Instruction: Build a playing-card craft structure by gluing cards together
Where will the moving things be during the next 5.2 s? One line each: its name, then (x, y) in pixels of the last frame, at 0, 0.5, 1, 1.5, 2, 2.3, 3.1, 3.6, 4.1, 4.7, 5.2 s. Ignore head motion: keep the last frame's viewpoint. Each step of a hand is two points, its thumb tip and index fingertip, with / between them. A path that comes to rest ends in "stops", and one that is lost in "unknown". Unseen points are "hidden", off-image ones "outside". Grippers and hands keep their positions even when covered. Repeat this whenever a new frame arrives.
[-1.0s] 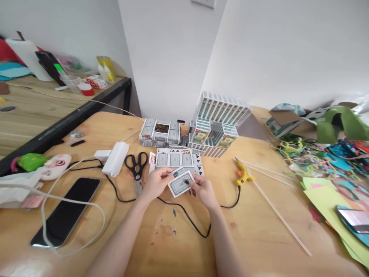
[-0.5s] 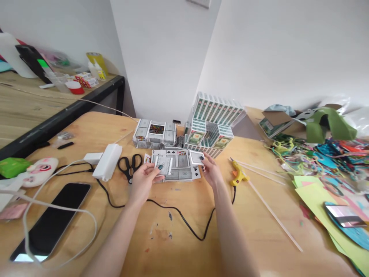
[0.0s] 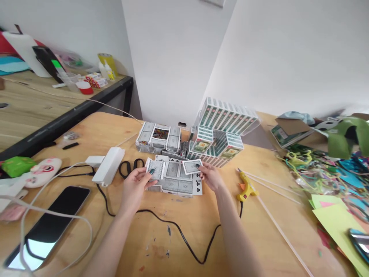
strip of folded grey-backed cards: (155, 170) (155, 171) (168, 187) (164, 190) (163, 188) (164, 188) (164, 189) (166, 191) (172, 196) (175, 197) (161, 184)
folded grey-backed card: (193, 166) (194, 181) (189, 188) (186, 191) (184, 192) (186, 191) (183, 196) (184, 198) (184, 199) (185, 201) (169, 184)
left hand: (153, 173)/(148, 171) (155, 173)/(150, 172) (169, 186)/(167, 177) (167, 184)/(162, 179) (165, 182)/(166, 176) (165, 180)/(167, 177) (168, 184)/(166, 180) (171, 185)/(169, 183) (176, 189)/(173, 187) (177, 191)/(175, 189) (156, 176)/(152, 176)
right hand: (197, 167)/(197, 164) (202, 180)/(200, 179) (194, 193)/(195, 183) (190, 194)/(191, 190) (188, 194)/(191, 185) (190, 194)/(194, 186) (186, 198)/(186, 191) (186, 198)/(186, 192) (184, 200)/(184, 193) (184, 199)/(185, 193) (192, 184)/(192, 177)

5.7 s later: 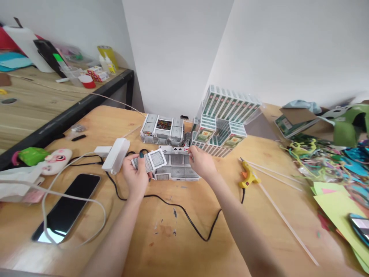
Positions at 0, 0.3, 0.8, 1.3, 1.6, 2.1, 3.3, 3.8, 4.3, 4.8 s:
strip of folded grey-backed cards: (150, 162) (150, 161) (152, 162) (165, 168) (168, 169) (168, 168) (176, 177) stops
folded grey-backed card: (157, 159) (157, 159) (159, 160) (172, 167) (174, 168) (174, 168) hidden hidden hidden hidden
folded grey-backed card: hidden (175, 157) (174, 162) (193, 164) (188, 171) (187, 172) (185, 177) (184, 178) stops
left hand: (143, 157)/(139, 156) (143, 157)/(140, 156) (145, 157)/(142, 156) (158, 164)/(155, 161) (158, 162)/(161, 162) (165, 164)/(162, 161) (171, 169)/(170, 171) stops
right hand: (190, 159)/(187, 154) (168, 175)/(167, 166) (173, 168)/(175, 164) (194, 167)/(194, 165) (188, 175)/(191, 161) (187, 177)/(191, 164) (183, 179)/(184, 171) (182, 179)/(183, 171) (177, 189)/(182, 170) (177, 188)/(182, 172)

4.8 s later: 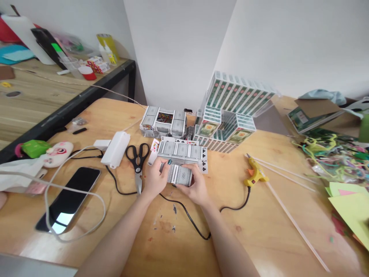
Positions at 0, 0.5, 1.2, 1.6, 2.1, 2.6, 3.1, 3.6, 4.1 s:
folded grey-backed card: (184, 176) (186, 175) (187, 175) (188, 174) (188, 175) (188, 174) (187, 175) (185, 174) (193, 176)
left hand: (168, 164)/(168, 166) (170, 165)/(170, 166) (170, 166)/(170, 167) (171, 166)/(171, 167) (171, 166)/(170, 167) (171, 166)/(170, 167) (170, 166)/(170, 167) (170, 165)/(171, 166) (172, 172)/(175, 174)
right hand: (177, 185)/(182, 167) (178, 184)/(185, 167) (183, 175)/(187, 168) (184, 175)/(187, 168) (184, 175)/(188, 167) (184, 176)/(187, 168) (182, 177)/(186, 170) (182, 177)/(187, 167) (195, 172)/(194, 163)

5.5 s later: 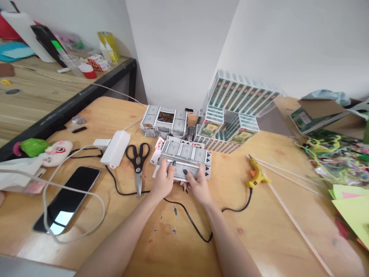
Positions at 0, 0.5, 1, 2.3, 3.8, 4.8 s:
strip of folded grey-backed cards: (180, 172) (180, 171) (160, 155) (144, 148) (167, 155) (167, 155)
folded grey-backed card: (192, 174) (193, 173) (171, 153) (154, 143) hidden hidden
short grey-backed card piece: hidden hidden (189, 153) (186, 154) (190, 166) (190, 163)
left hand: (173, 164)/(174, 165) (176, 165)/(175, 166) (147, 151)/(150, 156) (129, 147)/(134, 151) (156, 158)/(159, 153) (168, 159)/(168, 146)
right hand: (186, 171)/(189, 168) (192, 169)/(191, 171) (198, 164)/(200, 153) (197, 162)/(194, 155) (201, 165)/(199, 164) (201, 165)/(204, 159)

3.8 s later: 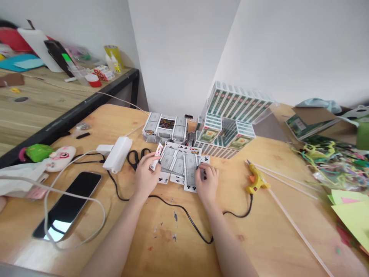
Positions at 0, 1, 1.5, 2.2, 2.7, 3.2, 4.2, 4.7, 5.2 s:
strip of folded grey-backed cards: (168, 160) (168, 160) (169, 163) (174, 175) (176, 177) (185, 181) (191, 189) (227, 209) (215, 193)
short grey-backed card piece: (190, 171) (190, 168) (189, 168) (193, 169) (224, 183) (229, 175) stops
second strip of grey-backed cards: hidden hidden hidden (179, 169) (179, 174) (185, 173) (190, 169) (200, 177) (213, 182)
left hand: (157, 163)/(161, 158) (169, 164)/(168, 152) (169, 166)/(169, 154) (169, 163)/(171, 161) (162, 165)/(161, 165) (166, 166)/(166, 164) (179, 180)/(179, 165) (189, 180)/(192, 162) (202, 170)/(209, 169)
right hand: (201, 170)/(199, 169) (201, 170)/(204, 164) (196, 169)/(200, 164) (201, 170)/(201, 165) (231, 180)/(232, 179) (193, 177)/(195, 176) (207, 190)/(204, 185) (231, 204)/(228, 205) (227, 200)/(226, 202)

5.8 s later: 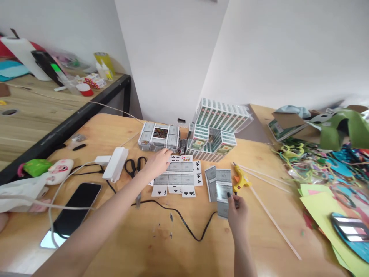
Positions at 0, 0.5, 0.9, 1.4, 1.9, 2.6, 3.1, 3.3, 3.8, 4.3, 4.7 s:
flat panel of glued playing cards: (176, 176) (173, 180) (171, 184) (168, 181) stops
strip of folded grey-backed cards: (224, 193) (223, 192) (202, 192) (193, 190) (197, 188) (197, 186) stops
second strip of grey-backed cards: (221, 187) (215, 181) stops
left hand: (168, 162)/(173, 154) (165, 166)/(163, 167) (156, 175)/(155, 174) (158, 172)/(158, 162) (181, 181)/(184, 170) (186, 185)/(186, 171) unknown
right hand: (229, 195)/(228, 199) (229, 195)/(227, 197) (207, 191)/(212, 187) (198, 179)/(200, 183) (203, 177)/(203, 173) (201, 174)/(203, 169) (201, 174)/(204, 168) (201, 174)/(204, 167) stops

